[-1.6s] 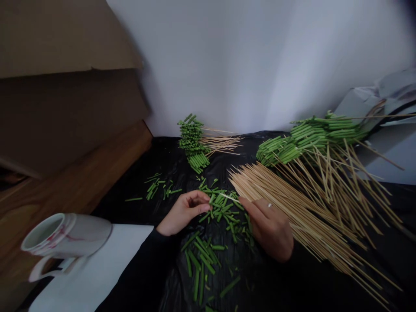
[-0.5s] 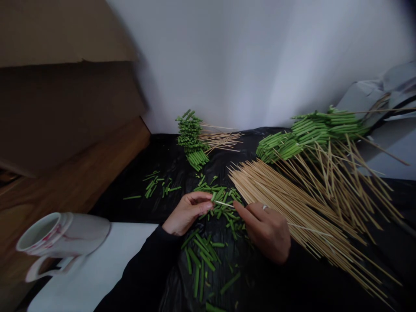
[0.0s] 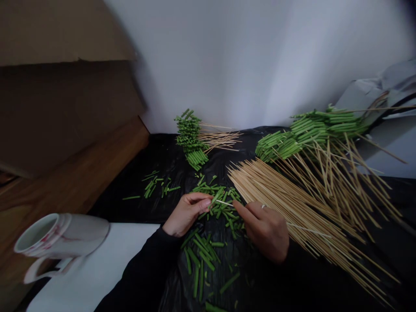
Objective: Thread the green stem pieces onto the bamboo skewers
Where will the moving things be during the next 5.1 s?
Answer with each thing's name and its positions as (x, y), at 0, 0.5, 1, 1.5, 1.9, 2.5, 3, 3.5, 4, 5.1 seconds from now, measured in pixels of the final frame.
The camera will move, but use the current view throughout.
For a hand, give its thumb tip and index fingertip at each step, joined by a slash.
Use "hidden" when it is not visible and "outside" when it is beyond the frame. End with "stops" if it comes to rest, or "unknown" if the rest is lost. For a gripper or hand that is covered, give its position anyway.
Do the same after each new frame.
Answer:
bamboo skewer: (229, 205) (228, 204) (228, 204) (230, 207) (230, 208) (229, 208) (229, 209) (230, 209) (229, 208) (218, 207)
green stem piece: (213, 200) (212, 200) (212, 201) (214, 201) (216, 202) (216, 203) (217, 204) (218, 204) (217, 205) (228, 213)
left hand: (212, 201)/(213, 198) (212, 199)/(213, 195) (212, 200)/(213, 196) (215, 203)/(215, 199) (216, 203)/(216, 200) (216, 203)/(215, 201) (217, 203)/(217, 201) (218, 204)/(217, 202) (217, 204)/(215, 203) (228, 212)/(227, 214)
right hand: (246, 212)/(233, 203) (247, 213)/(233, 202) (247, 213)/(234, 203) (244, 215)/(234, 207) (245, 215)/(234, 210) (242, 216)/(233, 210) (243, 215)/(233, 210) (242, 217)/(233, 209) (242, 215)/(233, 210) (237, 217)/(230, 218)

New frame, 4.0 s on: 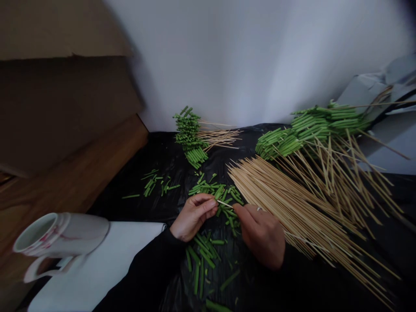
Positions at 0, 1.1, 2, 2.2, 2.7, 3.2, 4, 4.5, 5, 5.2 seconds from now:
bamboo skewer: (229, 206) (218, 205) (229, 195) (229, 195) (229, 197) (229, 198) (225, 202) stops
green stem piece: (217, 203) (227, 211) (237, 199) (238, 200) (236, 200) (237, 201) (233, 204) stops
green stem piece: hidden hidden hidden hidden hidden (199, 201) (209, 197) stops
left hand: (216, 202)/(215, 201) (228, 210)/(226, 212) (201, 211)/(203, 206) (195, 205)/(193, 211) (192, 240)/(188, 232) (201, 203)/(201, 203) (209, 199)/(211, 195) stops
right hand: (242, 213)/(233, 208) (237, 215)/(230, 216) (248, 208)/(238, 203) (248, 208)/(238, 203) (246, 209)/(236, 203) (246, 210)/(236, 203) (242, 212)/(235, 208) stops

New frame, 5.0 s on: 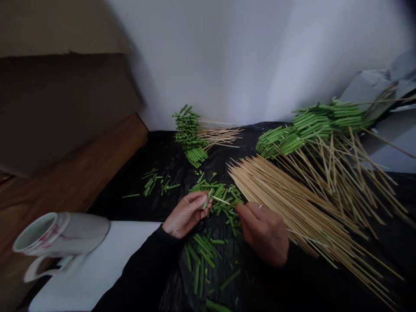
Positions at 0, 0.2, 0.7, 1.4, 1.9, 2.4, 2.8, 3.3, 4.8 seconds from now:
bamboo skewer: (225, 203) (225, 203) (225, 204) (225, 205) (215, 204) (214, 202) (215, 201) (215, 203) (220, 189)
green stem piece: (208, 199) (209, 199) (211, 201) (212, 205) (226, 210) (228, 210) (229, 209) (229, 211) (233, 197)
left hand: (210, 197)/(211, 196) (210, 198)/(211, 197) (214, 199)/(214, 198) (216, 200)/(216, 200) (225, 209)/(225, 210) (220, 206)/(220, 206) (219, 204)/(221, 204) (222, 205)/(224, 210) (178, 211)/(190, 235)
right hand: (241, 213)/(234, 208) (242, 213)/(234, 208) (242, 214)/(234, 210) (241, 214)/(233, 213) (238, 217)/(231, 218) (239, 215)/(230, 212) (240, 215)/(231, 215) (238, 217)/(229, 216) (245, 207)/(237, 204)

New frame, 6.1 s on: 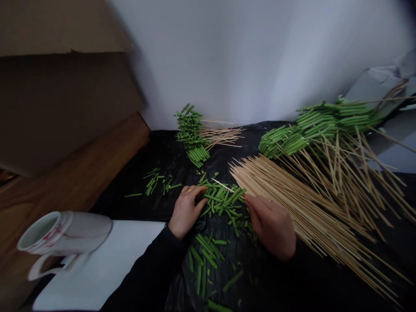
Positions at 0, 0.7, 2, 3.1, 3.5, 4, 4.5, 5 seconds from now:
bamboo skewer: (226, 187) (223, 189) (222, 195) (221, 197) stops
green stem piece: (238, 195) (235, 196) (232, 200) (231, 202) stops
green stem piece: hidden (206, 196) (204, 190) (201, 189) (202, 190) stops
left hand: (207, 199)/(210, 191) (208, 198)/(210, 195) (205, 191)/(210, 185) (203, 190)/(206, 186) (203, 190)/(206, 187) stops
right hand: (249, 205)/(241, 199) (249, 207)/(239, 201) (246, 210)/(237, 203) (245, 212)/(235, 204) (245, 212)/(235, 205) stops

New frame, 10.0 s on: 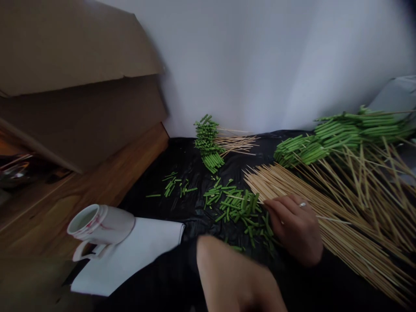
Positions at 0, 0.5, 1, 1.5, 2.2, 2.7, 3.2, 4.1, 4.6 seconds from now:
bamboo skewer: hidden (237, 191) (237, 192) (238, 194) (237, 199) (237, 200) (237, 202) stops
green stem piece: hidden hidden (213, 195) (217, 188) (221, 193) (222, 194) (223, 196) (225, 200) (225, 200)
right hand: (268, 207)/(264, 204) (270, 204)/(266, 202) (269, 205)/(266, 203) (269, 212)/(258, 202) (267, 214)/(255, 205) (267, 215)/(255, 206) (265, 218)/(255, 208) (266, 221)/(253, 211) (263, 221)/(252, 211)

